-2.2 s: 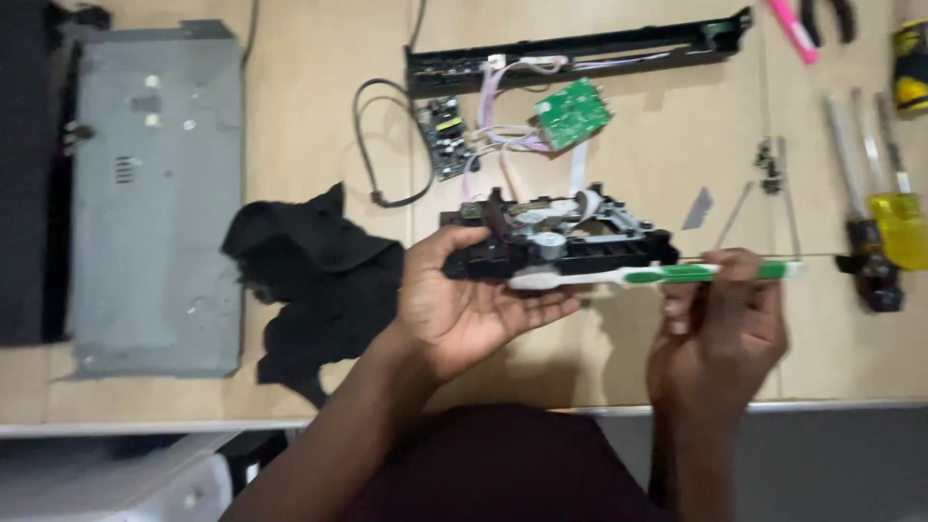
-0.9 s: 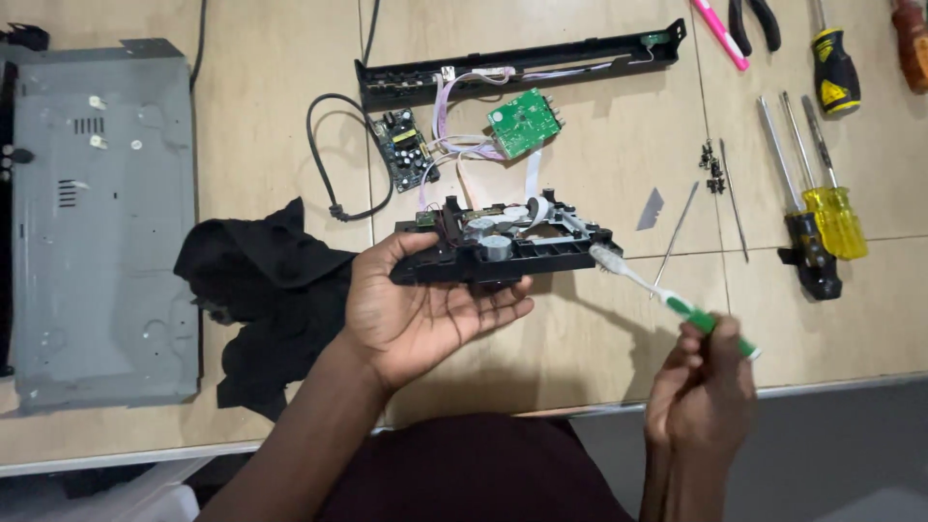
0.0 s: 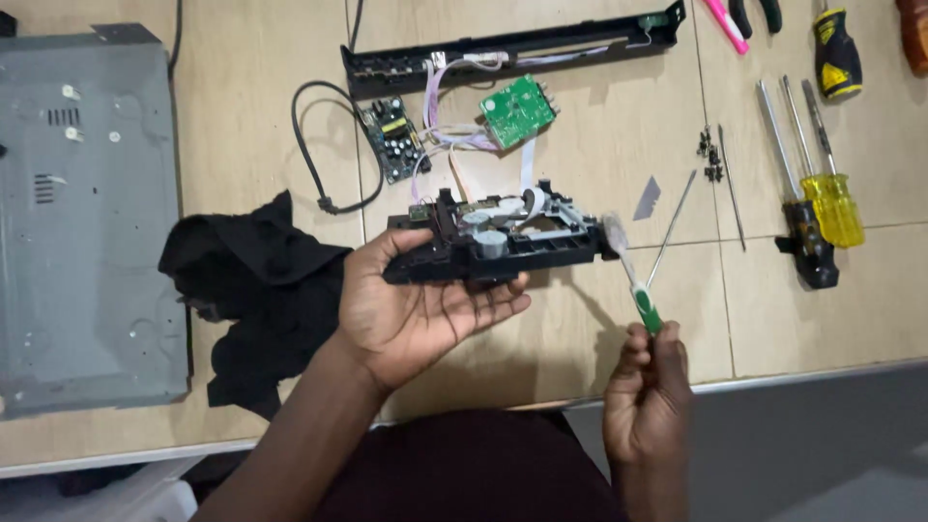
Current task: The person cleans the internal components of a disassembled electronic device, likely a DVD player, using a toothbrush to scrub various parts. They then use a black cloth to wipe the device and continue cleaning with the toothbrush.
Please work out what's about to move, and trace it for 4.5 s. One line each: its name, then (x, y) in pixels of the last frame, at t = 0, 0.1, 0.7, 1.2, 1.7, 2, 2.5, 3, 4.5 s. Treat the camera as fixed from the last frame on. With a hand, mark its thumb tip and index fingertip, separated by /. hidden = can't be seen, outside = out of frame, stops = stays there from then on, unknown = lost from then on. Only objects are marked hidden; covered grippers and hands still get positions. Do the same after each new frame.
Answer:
green and white toothbrush: (641, 294) (660, 306) (699, 271) (692, 286) stops
left hand: (423, 237)/(486, 234) (424, 235)/(483, 233) (427, 250)/(495, 250) (393, 240)/(492, 261) (478, 321)/(502, 315) (477, 316)/(506, 306) (480, 314)/(498, 312) (479, 332)/(461, 354) (474, 310)/(459, 286)
right hand: (670, 335)/(659, 336) (697, 341)/(687, 340) (669, 289)/(691, 269) (568, 279)/(594, 248) (573, 266)/(602, 246) (576, 262)/(603, 246) (571, 268)/(599, 247) (571, 273)/(597, 254) (573, 264)/(593, 258)

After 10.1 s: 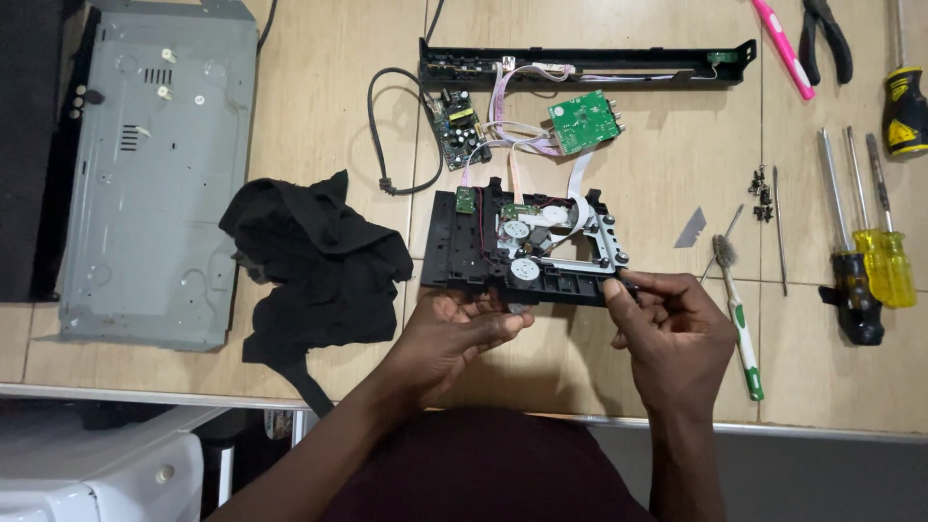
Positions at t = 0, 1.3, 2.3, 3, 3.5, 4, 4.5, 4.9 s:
black DVD drive mechanism: (525, 246) (523, 245) (523, 240) (521, 235) (518, 230) (520, 233) (511, 233) (510, 230)
left hand: (529, 314)/(517, 288) (519, 311)/(511, 285) (507, 304)/(495, 306) (508, 307)/(497, 309) (469, 286)/(481, 293) (477, 312)/(468, 272) (490, 301)/(491, 277) (500, 291)/(499, 276)
right hand: (610, 285)/(632, 276) (605, 289)/(629, 278) (589, 302)/(627, 275) (517, 280)/(522, 311) (512, 276)/(517, 300) (515, 278)/(515, 298) (520, 286)/(518, 312) (517, 285)/(517, 315)

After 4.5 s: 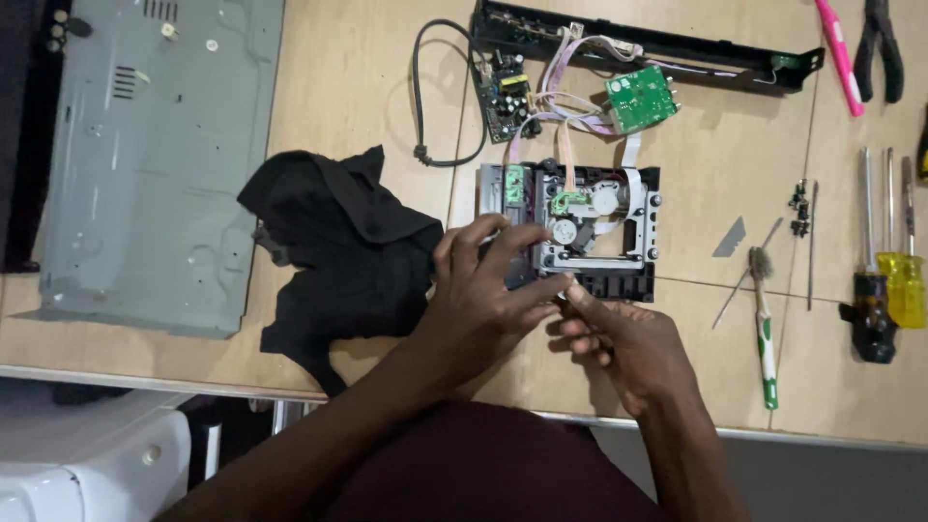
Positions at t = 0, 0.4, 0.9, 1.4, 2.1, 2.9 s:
black DVD drive mechanism: (567, 232) (569, 230) (578, 235) (578, 235) (590, 233) (594, 209)
black cloth: (339, 249) (339, 249) (339, 249) (408, 270) (501, 337) (552, 326)
left hand: (549, 306)/(560, 284) (565, 298)/(569, 283) (440, 326)/(425, 283) (513, 348)/(514, 348) (543, 256)/(498, 236) (518, 219)/(520, 213)
right hand: (574, 289)/(567, 315) (575, 290)/(571, 320) (578, 333)/(569, 341) (499, 379)/(494, 364) (617, 317)/(618, 317) (693, 278)/(697, 278)

